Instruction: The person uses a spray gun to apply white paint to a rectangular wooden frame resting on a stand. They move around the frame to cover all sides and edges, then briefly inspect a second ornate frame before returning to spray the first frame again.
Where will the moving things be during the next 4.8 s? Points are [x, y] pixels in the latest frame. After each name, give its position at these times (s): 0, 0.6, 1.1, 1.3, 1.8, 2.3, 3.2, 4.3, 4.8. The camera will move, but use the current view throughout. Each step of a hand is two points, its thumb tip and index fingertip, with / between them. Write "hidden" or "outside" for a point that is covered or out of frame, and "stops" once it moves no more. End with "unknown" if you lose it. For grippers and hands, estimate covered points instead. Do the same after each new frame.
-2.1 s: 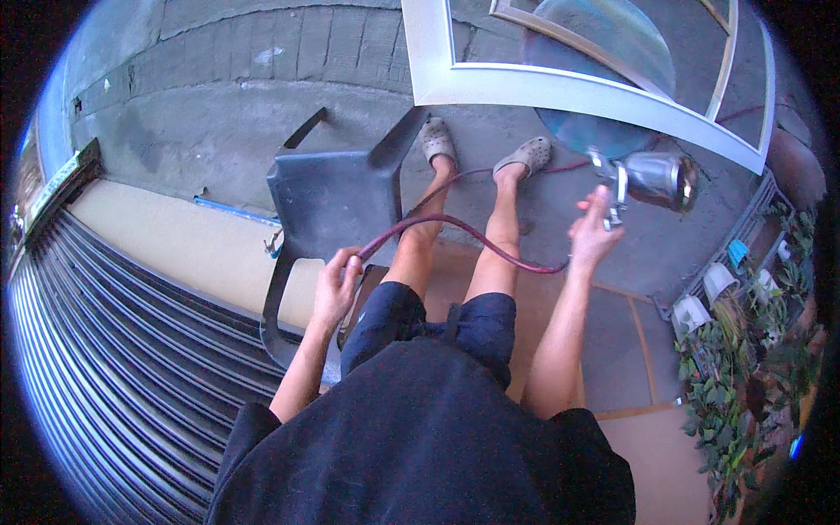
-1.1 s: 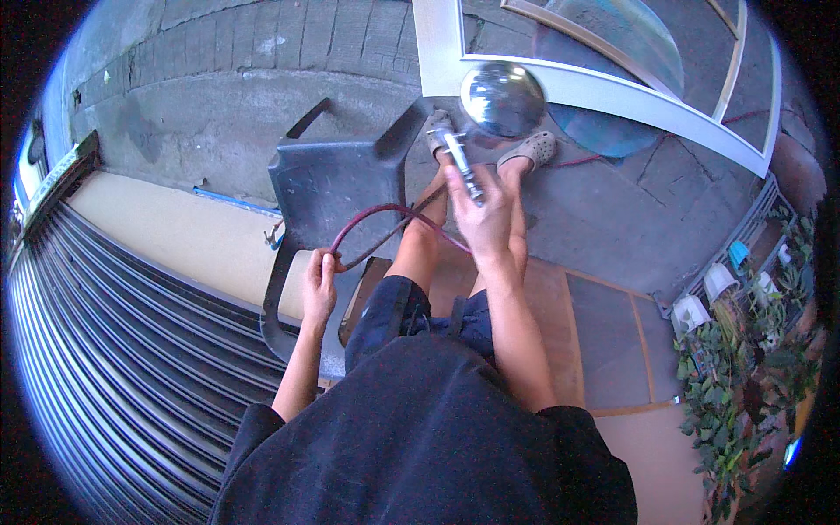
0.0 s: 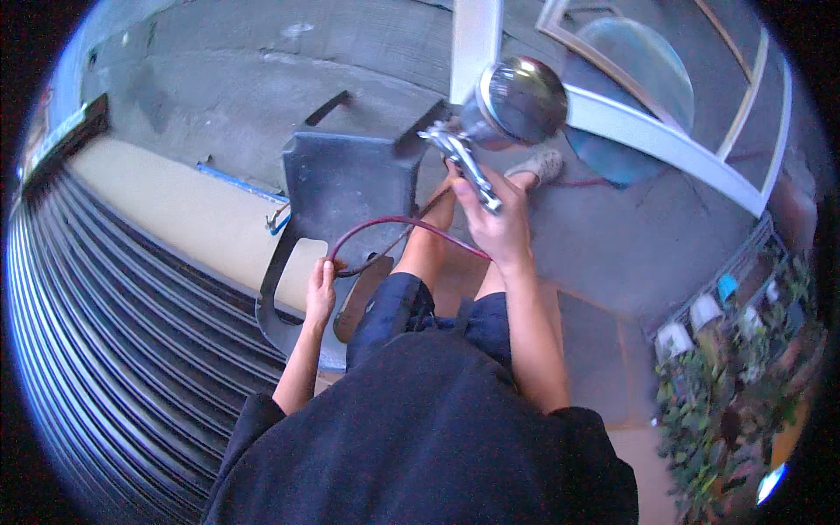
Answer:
metal spray gun with paint cup: [488, 129] [755, 362] [757, 467] [754, 467] hidden hidden outside outside [713, 493]
red air hose: [404, 220] [477, 315] [500, 316] [498, 329] [469, 340] [517, 309] [510, 361] [587, 390] [617, 308]
dark gray plastic chair: [344, 197] [331, 243] [338, 237] [338, 235] [312, 232] [291, 215] [293, 216] [458, 215] [458, 215]
left hand: [329, 260]/[340, 261] [288, 324]/[292, 327] [290, 317]/[286, 332] [278, 310]/[280, 320] [239, 291]/[246, 299] [241, 291]/[239, 304] [259, 305]/[249, 322] [572, 359]/[580, 339] [546, 252]/[529, 239]
right hand: [459, 183]/[469, 174] [678, 371]/[670, 333] [703, 449]/[713, 406] [693, 448]/[700, 409] [671, 485]/[686, 432] [691, 504]/[712, 464] [654, 511]/[680, 473] outside [706, 486]/[715, 470]

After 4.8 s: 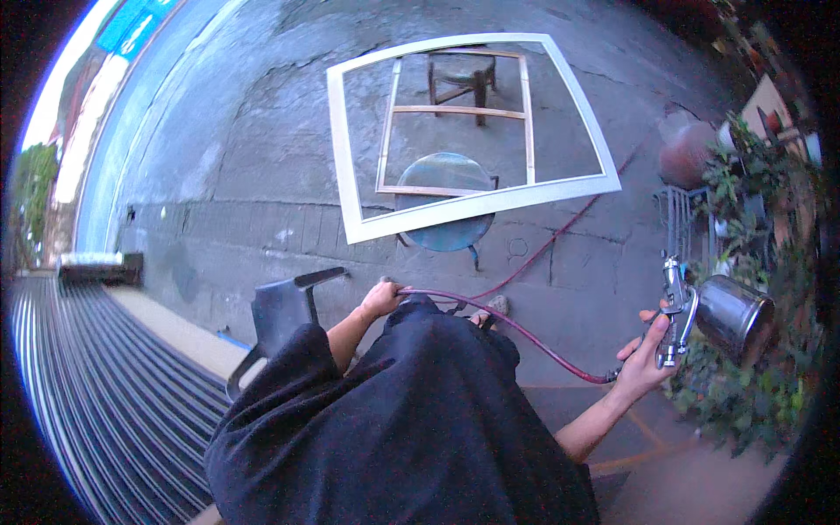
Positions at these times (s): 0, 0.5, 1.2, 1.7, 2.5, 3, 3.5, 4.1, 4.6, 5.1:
metal spray gun with paint cup: [702, 312] [644, 221] [526, 250] [650, 317] [769, 199] [738, 85] outside outside outside outside
red air hose: [505, 319] [490, 304] [427, 302] [486, 315] [624, 274] [657, 186] [641, 101] [581, 21] outside outside
left hand: [411, 293]/[403, 294] [389, 303]/[389, 300] [343, 270]/[340, 272] [424, 274]/[416, 273] [541, 283]/[528, 288] [600, 227]/[593, 238] [645, 169]/[644, 180] [617, 84]/[621, 93] [575, 27]/[580, 32] outside
right hand: [664, 315]/[666, 301] [604, 245]/[602, 237] [469, 253]/[476, 260] [615, 318]/[610, 321] [753, 202]/[749, 205] [731, 91]/[728, 96] outside/[671, 2] outside outside outside

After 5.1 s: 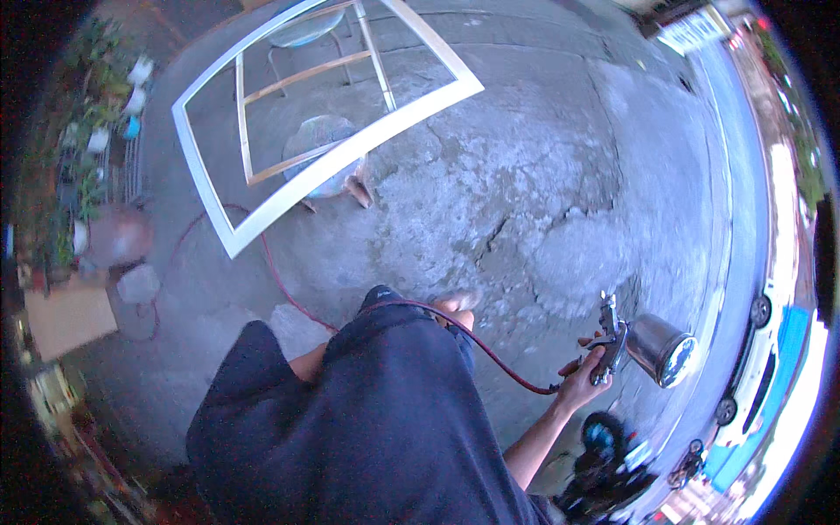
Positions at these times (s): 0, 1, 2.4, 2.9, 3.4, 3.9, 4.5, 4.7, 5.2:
metal spray gun with paint cup: [635, 343] outside [426, 38] [364, 66] [371, 53] [413, 56] [316, 112] [291, 111] [356, 72]
red air hose: [462, 329] [515, 86] [504, 57] [480, 81] [495, 76] [509, 62] [443, 107] [431, 120] [475, 108]
left hand: [319, 344]/[313, 347] [527, 175]/[525, 181] [553, 102]/[557, 105] [557, 102]/[557, 105] [576, 108]/[574, 110] [568, 111]/[566, 115] [537, 121]/[541, 121] [535, 130]/[539, 131] [526, 166]/[533, 167]
right hand: [599, 343]/[597, 332] outside [448, 29]/[444, 29] [387, 62]/[387, 62] [393, 50]/[392, 51] [435, 44]/[433, 43] [332, 107]/[336, 103] [306, 113]/[309, 114] [378, 67]/[385, 64]

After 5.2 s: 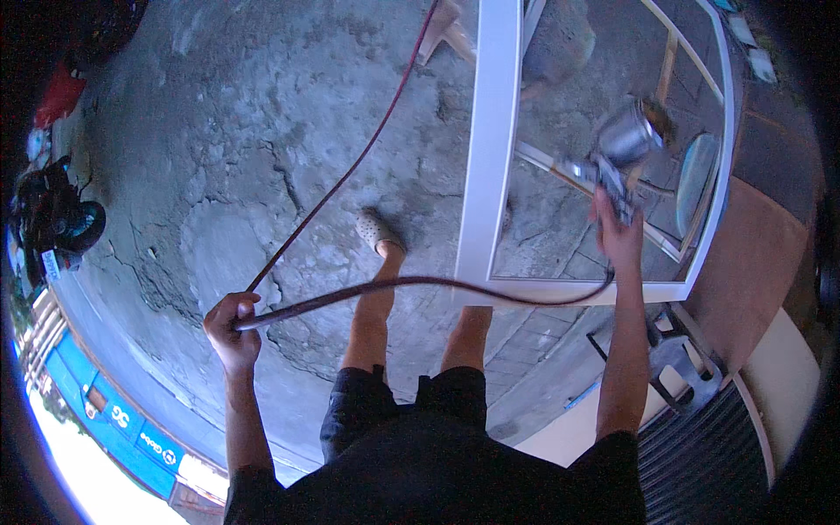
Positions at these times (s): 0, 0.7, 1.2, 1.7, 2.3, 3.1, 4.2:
metal spray gun with paint cup: [617, 154] [636, 62] outside outside outside [609, 126] [565, 445]
red air hose: [413, 280] [377, 151] [411, 4] outside outside [377, 193] [345, 281]
left hand: [245, 297]/[252, 303] [180, 168]/[186, 183] [188, 2]/[183, 32] outside outside [181, 174]/[181, 180] [220, 246]/[222, 251]
right hand: [599, 191]/[594, 205] [612, 87]/[606, 115] outside outside outside [585, 150]/[581, 177] [516, 451]/[516, 433]

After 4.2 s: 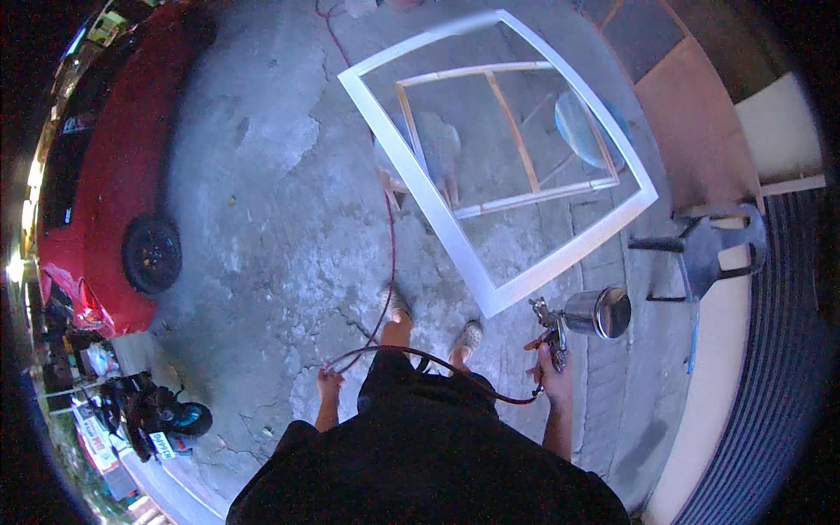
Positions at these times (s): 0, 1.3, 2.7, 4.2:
metal spray gun with paint cup: [577, 320] [442, 58] [387, 70] [517, 22]
red air hose: [423, 354] [292, 139] [288, 92] [391, 37]
left hand: [329, 364]/[332, 368] [209, 124]/[204, 121] [263, 51]/[263, 46] [333, 6]/[331, 4]
right hand: [542, 342]/[541, 336] [414, 70]/[415, 85] [367, 77]/[370, 83] [506, 21]/[506, 32]

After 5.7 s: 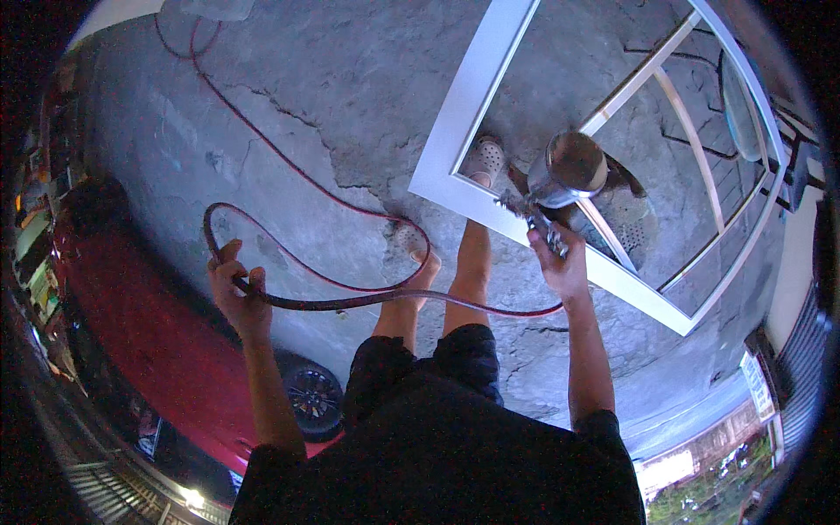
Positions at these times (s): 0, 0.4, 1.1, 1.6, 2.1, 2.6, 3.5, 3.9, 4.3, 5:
metal spray gun with paint cup: [554, 192] [662, 97] [574, 147] [570, 107] outside hidden [539, 160] [594, 371] [570, 484] [585, 506]
red air hose: [394, 295] [425, 259] [422, 282] [442, 262] [498, 135] [519, 52] [410, 263] [413, 303] [437, 342] [528, 388]
left hand: [258, 262]/[243, 267] [312, 261]/[291, 269] [298, 268]/[276, 274] [302, 251]/[273, 265] [325, 165]/[305, 148] [358, 83]/[325, 72] [278, 229]/[264, 234] [300, 275]/[288, 273] [347, 296]/[331, 280] [472, 375]/[446, 366]
right hand: [531, 233]/[537, 226] [630, 135]/[636, 130] [556, 196]/[563, 190] [563, 164]/[573, 160] outside/[628, 6] outside [531, 208]/[541, 203] [543, 397]/[557, 384] [542, 484]/[539, 476] [573, 502]/[570, 493]

